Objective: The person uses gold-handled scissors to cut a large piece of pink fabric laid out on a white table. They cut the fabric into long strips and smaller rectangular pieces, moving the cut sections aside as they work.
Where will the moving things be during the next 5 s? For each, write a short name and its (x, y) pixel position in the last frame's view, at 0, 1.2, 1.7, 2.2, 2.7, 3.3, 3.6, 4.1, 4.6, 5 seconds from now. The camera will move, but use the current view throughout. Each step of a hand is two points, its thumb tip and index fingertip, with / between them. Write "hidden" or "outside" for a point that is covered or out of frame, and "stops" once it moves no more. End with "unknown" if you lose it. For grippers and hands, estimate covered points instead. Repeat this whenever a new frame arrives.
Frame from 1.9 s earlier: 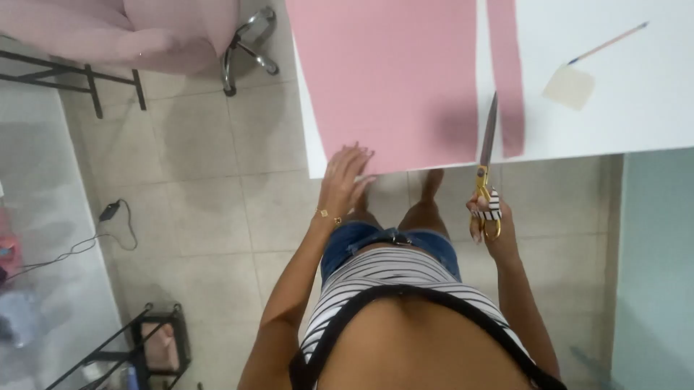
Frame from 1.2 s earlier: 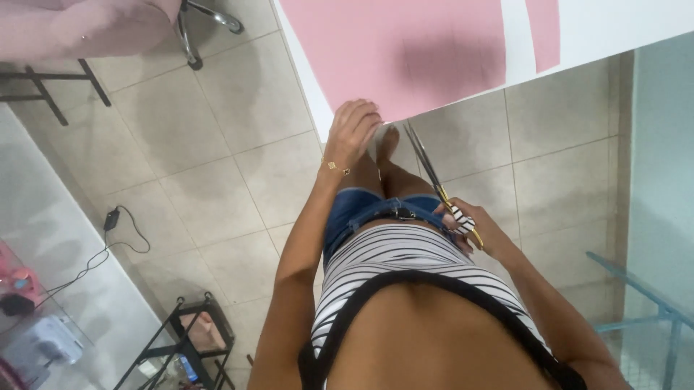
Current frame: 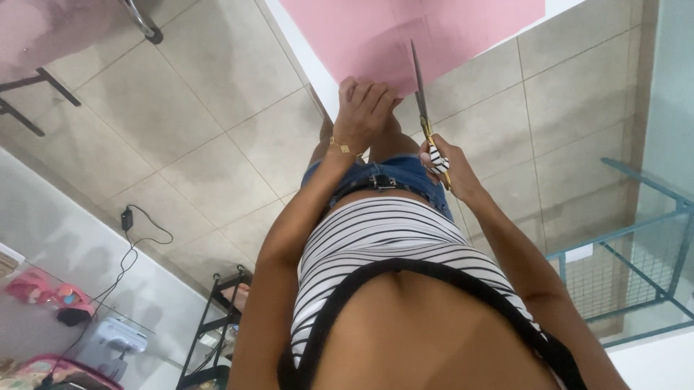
gold-handled scissors: (425, 125) (424, 112) (425, 118) (423, 112) (423, 101) (419, 89) (419, 83) (414, 71) (404, 64) (396, 55)
large pink fabric: (401, 35) (403, 36) (404, 33) (404, 31) (408, 27) (411, 25) (410, 21) (411, 12) (414, 7) (416, 4)
right hand: (416, 150)/(417, 158) (413, 138)/(424, 151) (415, 142)/(430, 161) (413, 142)/(432, 157) (410, 132)/(431, 152) (404, 122)/(428, 146) (408, 113)/(422, 135) (405, 97)/(422, 123) (395, 85)/(421, 126) (387, 72)/(408, 112)

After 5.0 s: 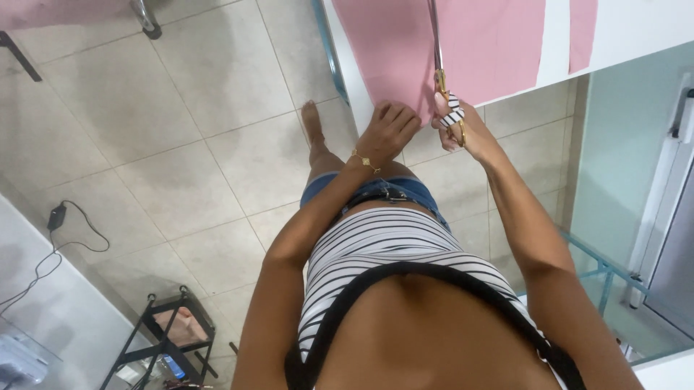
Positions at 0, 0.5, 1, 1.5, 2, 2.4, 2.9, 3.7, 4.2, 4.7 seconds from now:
gold-handled scissors: (440, 77) (439, 66) (435, 55) (435, 55) (439, 42) (433, 26) (428, 37) (424, 5) outside outside
large pink fabric: (436, 50) (437, 48) (437, 42) (436, 30) (419, 10) stops
left hand: (420, 123)/(419, 118) (419, 123)/(417, 120) (417, 143)/(415, 136) (422, 146)/(439, 115) (437, 117)/(444, 71) (428, 107)/(431, 79) (419, 118)/(432, 90) (417, 128)/(431, 102) (418, 123)/(434, 94) (412, 124)/(437, 85)
right hand: (433, 88)/(437, 129) (430, 80)/(436, 118) (425, 67)/(430, 106) (423, 72)/(432, 107) (428, 55)/(431, 81) (417, 50)/(426, 83) (414, 63)/(428, 88) (416, 53)/(429, 58) (404, 20)/(426, 39) outside/(414, 17)

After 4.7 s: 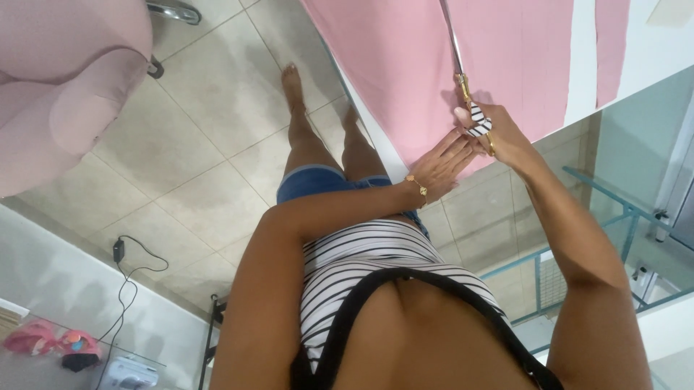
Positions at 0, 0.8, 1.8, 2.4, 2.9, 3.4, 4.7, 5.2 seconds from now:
gold-handled scissors: (462, 82) (456, 57) (454, 29) (454, 19) (466, 7) (464, 3) outside outside
left hand: (458, 184)/(479, 148) (456, 186)/(482, 146) (465, 180)/(488, 145) (475, 189)/(496, 149) (417, 93)/(446, 83) (422, 96)/(447, 94) (410, 120)/(442, 103) (408, 124)/(441, 105)
right hand: (445, 107)/(465, 136) (443, 87)/(460, 122) (463, 48)/(449, 72) (429, 43)/(454, 88) (452, 32)/(469, 74) (459, 48)/(477, 70) outside/(445, 3) outside

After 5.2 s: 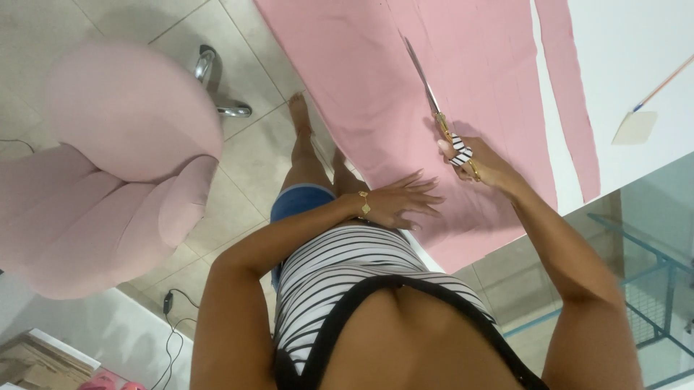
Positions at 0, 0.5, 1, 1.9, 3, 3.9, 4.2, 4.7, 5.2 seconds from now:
gold-handled scissors: (440, 120) (435, 109) (429, 100) (423, 79) (412, 59) (471, 164) (490, 213) (528, 259) (530, 224)
large pink fabric: (423, 92) (423, 92) (423, 92) (423, 92) (423, 92) (428, 64) (431, 62) (441, 82) outside
left hand: (419, 232)/(443, 218) (418, 233)/(442, 217) (420, 234)/(442, 218) (420, 234)/(443, 218) (421, 234)/(445, 217) (391, 69)/(394, 42) (345, 30)/outside (455, 245)/(456, 237) outside
right hand: (429, 142)/(436, 163) (423, 127)/(430, 151) (419, 119)/(428, 141) (417, 99)/(433, 127) (397, 80)/(419, 106) (473, 188)/(464, 202) (493, 228)/(468, 239) (523, 269)/(492, 264) (502, 213)/(514, 212)

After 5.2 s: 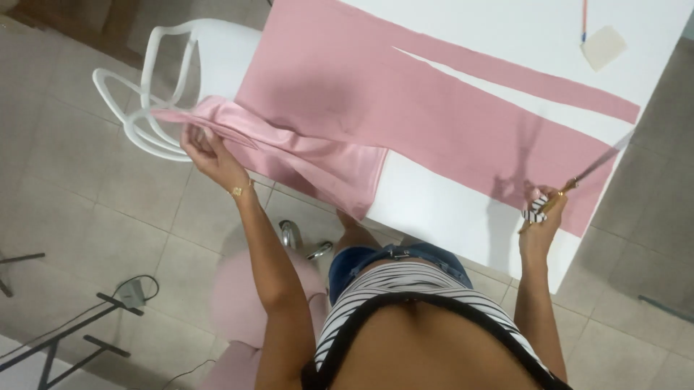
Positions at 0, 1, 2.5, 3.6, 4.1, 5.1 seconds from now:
gold-handled scissors: (566, 190) (507, 159) (352, 216) (344, 161) (344, 162) (349, 149)
large pink fabric: (380, 108) (400, 99) (351, 63) (344, 50) stops
left hand: (208, 127)/(182, 124) (303, 103)/(281, 82) (313, 143)/(315, 140) (309, 132)/(326, 111) stops
right hand: (535, 197)/(544, 189) (486, 169)/(525, 157) (341, 234)/(343, 232) (328, 195)/(329, 181) (321, 200)/(326, 184) (336, 184)/(339, 169)

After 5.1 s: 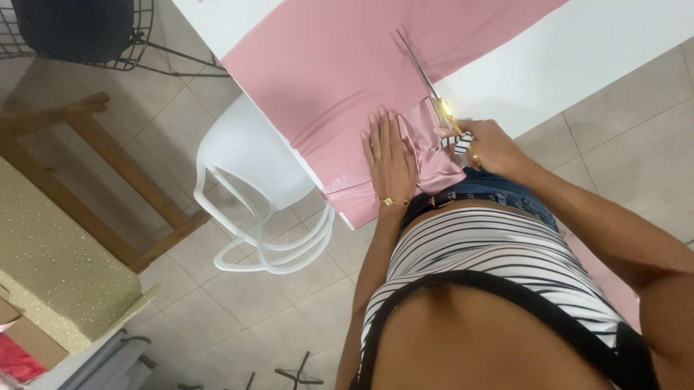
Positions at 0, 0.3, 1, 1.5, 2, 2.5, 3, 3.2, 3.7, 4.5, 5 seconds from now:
gold-handled scissors: (444, 108) (435, 96) (433, 90) (427, 80) (422, 71) (418, 58) (411, 48) (403, 36) (398, 29) (395, 20) (395, 18)
right hand: (476, 150)/(454, 134) (463, 148)/(444, 123) (462, 134)/(444, 116) (457, 125)/(441, 103) (451, 112)/(445, 107) (439, 95)/(436, 107) (442, 102)/(440, 99) (430, 83)/(432, 90) (419, 63)/(414, 73) (413, 60)/(412, 64) (403, 47)/(406, 49)

